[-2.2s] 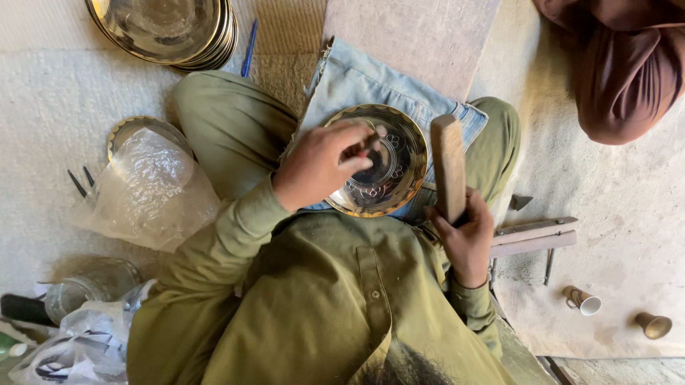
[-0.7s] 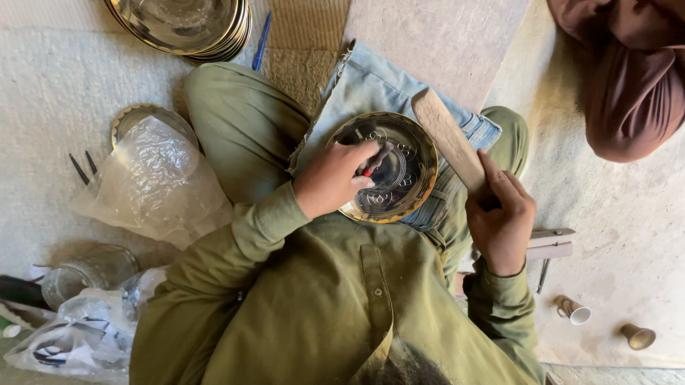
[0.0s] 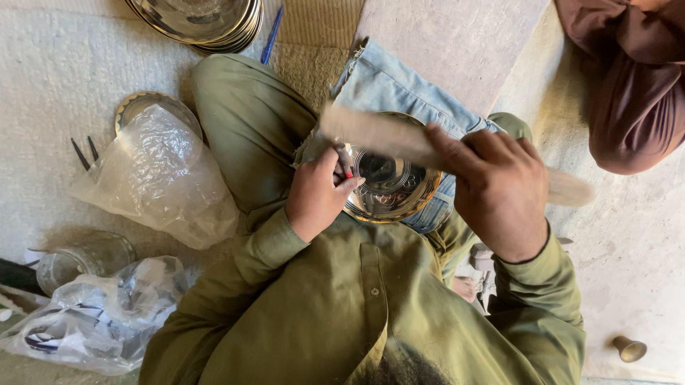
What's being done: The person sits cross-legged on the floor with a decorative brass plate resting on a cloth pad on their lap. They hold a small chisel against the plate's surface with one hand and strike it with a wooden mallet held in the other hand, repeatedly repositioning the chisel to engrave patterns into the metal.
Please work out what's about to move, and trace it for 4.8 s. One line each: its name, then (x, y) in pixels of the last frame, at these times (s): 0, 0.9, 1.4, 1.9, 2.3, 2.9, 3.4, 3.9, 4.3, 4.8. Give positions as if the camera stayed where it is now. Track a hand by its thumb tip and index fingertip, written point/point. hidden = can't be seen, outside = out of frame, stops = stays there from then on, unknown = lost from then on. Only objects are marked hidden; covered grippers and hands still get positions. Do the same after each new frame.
small chisel with red band: (344, 161) (342, 161) (399, 184) (397, 196) (395, 202) (385, 170) (354, 158) (336, 162) stops
wooden mallet stick: (455, 155) (462, 156) (450, 181) (450, 227) (457, 241) (468, 186) (455, 150) (448, 150) (441, 138) (459, 148)
left hand: (363, 178)/(346, 167) (359, 177)/(342, 166) (381, 199)/(414, 170) (371, 207)/(409, 192) (370, 211)/(403, 200) (373, 188)/(387, 167) (360, 180)/(349, 164) (355, 179)/(338, 163) stops
right hand: (458, 156)/(428, 128) (459, 147)/(419, 127) (470, 213)/(472, 174) (444, 248)/(469, 227) (449, 250)/(476, 236) (468, 221)/(484, 183) (471, 172)/(458, 125) (452, 157)/(424, 120) (444, 149)/(425, 112) (453, 136)/(418, 118)

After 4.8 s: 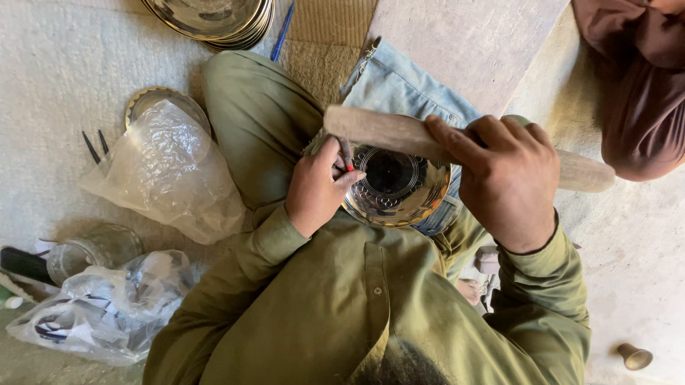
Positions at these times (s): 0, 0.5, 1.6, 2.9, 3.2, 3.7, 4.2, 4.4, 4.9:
engraved brass plate: (393, 170) (393, 170) (393, 170) (393, 170) (393, 170) (397, 152) (400, 158) stops
small chisel with red band: (347, 156) (374, 155) (398, 199) (362, 151) (336, 140) (370, 155) (367, 150) (366, 151) (381, 153)
wooden mallet stick: (468, 148) (478, 157) (451, 234) (464, 143) (460, 144) (460, 114) (457, 150) (456, 144) (494, 169)
left hand: (363, 173)/(346, 156) (375, 180)/(368, 157) (372, 207)/(410, 196) (367, 175)/(359, 153) (355, 160)/(340, 145) (385, 176)/(375, 159) (382, 169)/(368, 146) (383, 168)/(367, 146) (390, 174)/(382, 154)
right hand: (463, 136)/(428, 117) (493, 176)/(479, 132) (449, 250)/(475, 231) (479, 165)/(471, 122) (442, 180)/(471, 150) (455, 154)/(479, 126) (467, 165)/(458, 126) (459, 156)/(450, 121) (496, 168)/(470, 140)

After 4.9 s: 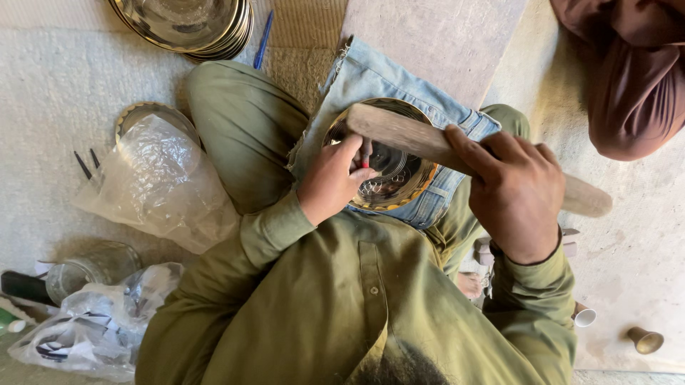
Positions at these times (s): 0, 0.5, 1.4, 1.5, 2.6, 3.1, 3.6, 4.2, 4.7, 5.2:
small chisel with red band: (365, 153) (394, 163) (405, 196) (405, 194) (383, 156) (363, 152) (350, 148) (362, 151) (390, 159) (402, 173)
wooden mallet stick: (476, 159) (466, 181) (448, 230) (466, 232) (468, 153) (463, 165) (454, 129) (476, 158) (469, 177) (468, 205)
left hand: (376, 173)/(366, 154) (387, 185)/(399, 154) (382, 206)/(420, 195) (384, 204)/(423, 192) (378, 176)/(386, 144) (369, 173)/(368, 149) (364, 164)/(349, 140) (373, 169)/(363, 145) (382, 178)/(394, 147) (384, 193)/(411, 166)
right hand: (479, 158)/(449, 132) (485, 217)/(489, 180) (450, 243)/(475, 227) (455, 243)/(483, 229) (485, 192)/(489, 150) (474, 174)/(457, 142) (478, 151)/(463, 111) (476, 159)/(455, 133) (491, 200)/(491, 168) (454, 231)/(481, 205)

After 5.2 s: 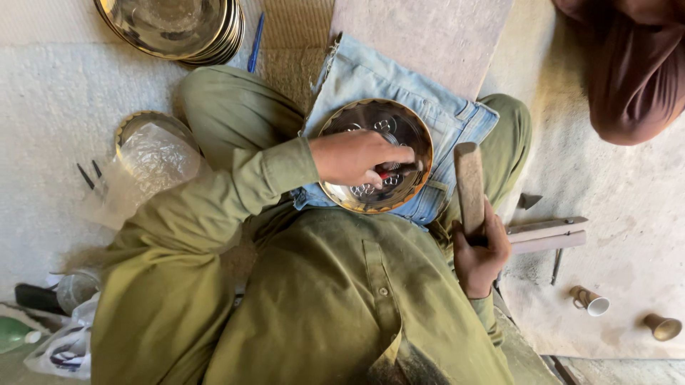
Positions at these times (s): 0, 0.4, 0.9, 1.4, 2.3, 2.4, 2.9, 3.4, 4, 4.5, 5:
engraved brass plate: (375, 156) (375, 156) (375, 156) (375, 156) (373, 155) (373, 154) (376, 139) (369, 138) (368, 143) stops
small chisel with red band: (400, 170) (399, 187) (397, 176) (381, 151) (313, 121) (322, 125) (334, 111) (321, 111) (359, 137) (349, 135) (365, 134)
wooden mallet stick: (471, 198) (456, 217) (456, 197) (461, 144) (463, 130) (446, 124) (444, 125) (430, 119) (547, 211) (440, 130) (478, 138)
left hand: (382, 191)/(409, 162) (377, 199)/(415, 184) (377, 191)/(406, 169) (373, 173)/(379, 147) (314, 137)/(309, 122) (322, 142)/(324, 111) (325, 120)/(329, 105) (321, 124)/(318, 104) (371, 156)/(354, 140) (368, 152)/(348, 133) (378, 153)/(360, 137)
right hand: (458, 225)/(484, 197) (452, 236)/(478, 212) (458, 224)/(479, 194) (482, 185)/(485, 142) (433, 175)/(450, 166) (423, 169)/(442, 156) (431, 161)/(453, 153) (420, 164)/(438, 150) (452, 183)/(492, 171) (452, 137)/(435, 112) (477, 130)/(454, 108)

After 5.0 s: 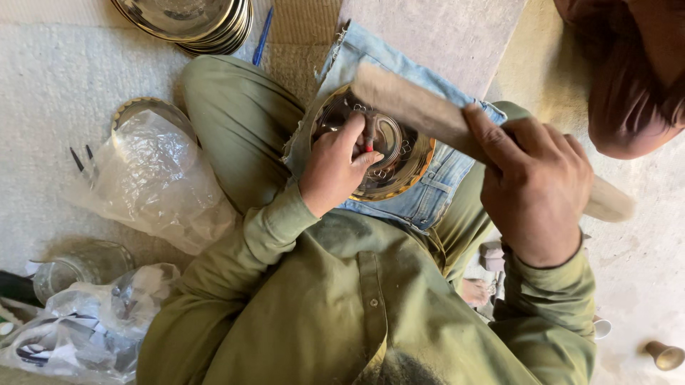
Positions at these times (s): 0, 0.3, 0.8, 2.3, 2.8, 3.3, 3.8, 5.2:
small chisel with red band: (369, 134) (386, 141) (409, 159) (375, 140) (360, 139) (340, 146) (359, 151) (410, 172)
wooden mallet stick: (489, 140) (498, 168) (480, 166) (477, 148) (480, 131) (446, 124) (440, 147) (473, 192)
left hand: (382, 155)/(364, 136) (392, 163)/(391, 126) (397, 179)/(420, 148) (381, 162)/(375, 136) (372, 160)/(359, 145) (361, 163)/(343, 150) (372, 165)/(355, 146) (390, 190)/(419, 164)
right hand: (489, 132)/(466, 106) (508, 175)/(489, 144) (475, 207)/(501, 170) (491, 158)/(469, 130) (481, 125)/(458, 103) (450, 121)/(409, 92) (462, 159)/(439, 124) (461, 222)/(489, 195)

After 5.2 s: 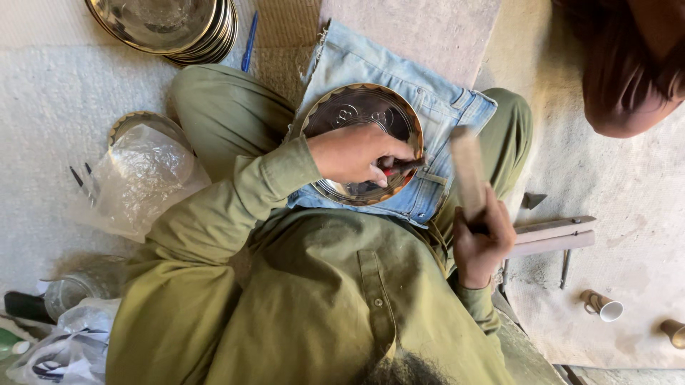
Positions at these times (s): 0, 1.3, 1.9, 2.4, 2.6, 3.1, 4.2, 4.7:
small chisel with red band: (404, 167) (348, 140) (342, 149) (340, 152) (339, 155) (335, 159) (353, 152) (380, 154)
wooden mallet stick: (470, 182) (437, 120) (434, 125) (430, 123) (433, 127) (460, 132) (477, 135) (479, 153)
left hand: (385, 186)/(412, 159) (364, 167)/(349, 149) (362, 170)/(345, 148) (361, 170)/(341, 153) (360, 171)/(341, 151) (358, 171)/(337, 157) (368, 172)/(352, 157) (381, 179)/(376, 155)
right hand: (460, 214)/(485, 184) (433, 163)/(452, 122) (455, 139)/(436, 96) (454, 141)/(427, 93) (441, 134)/(412, 96) (450, 132)/(402, 105) (474, 135)/(443, 107) (494, 170)/(483, 131)

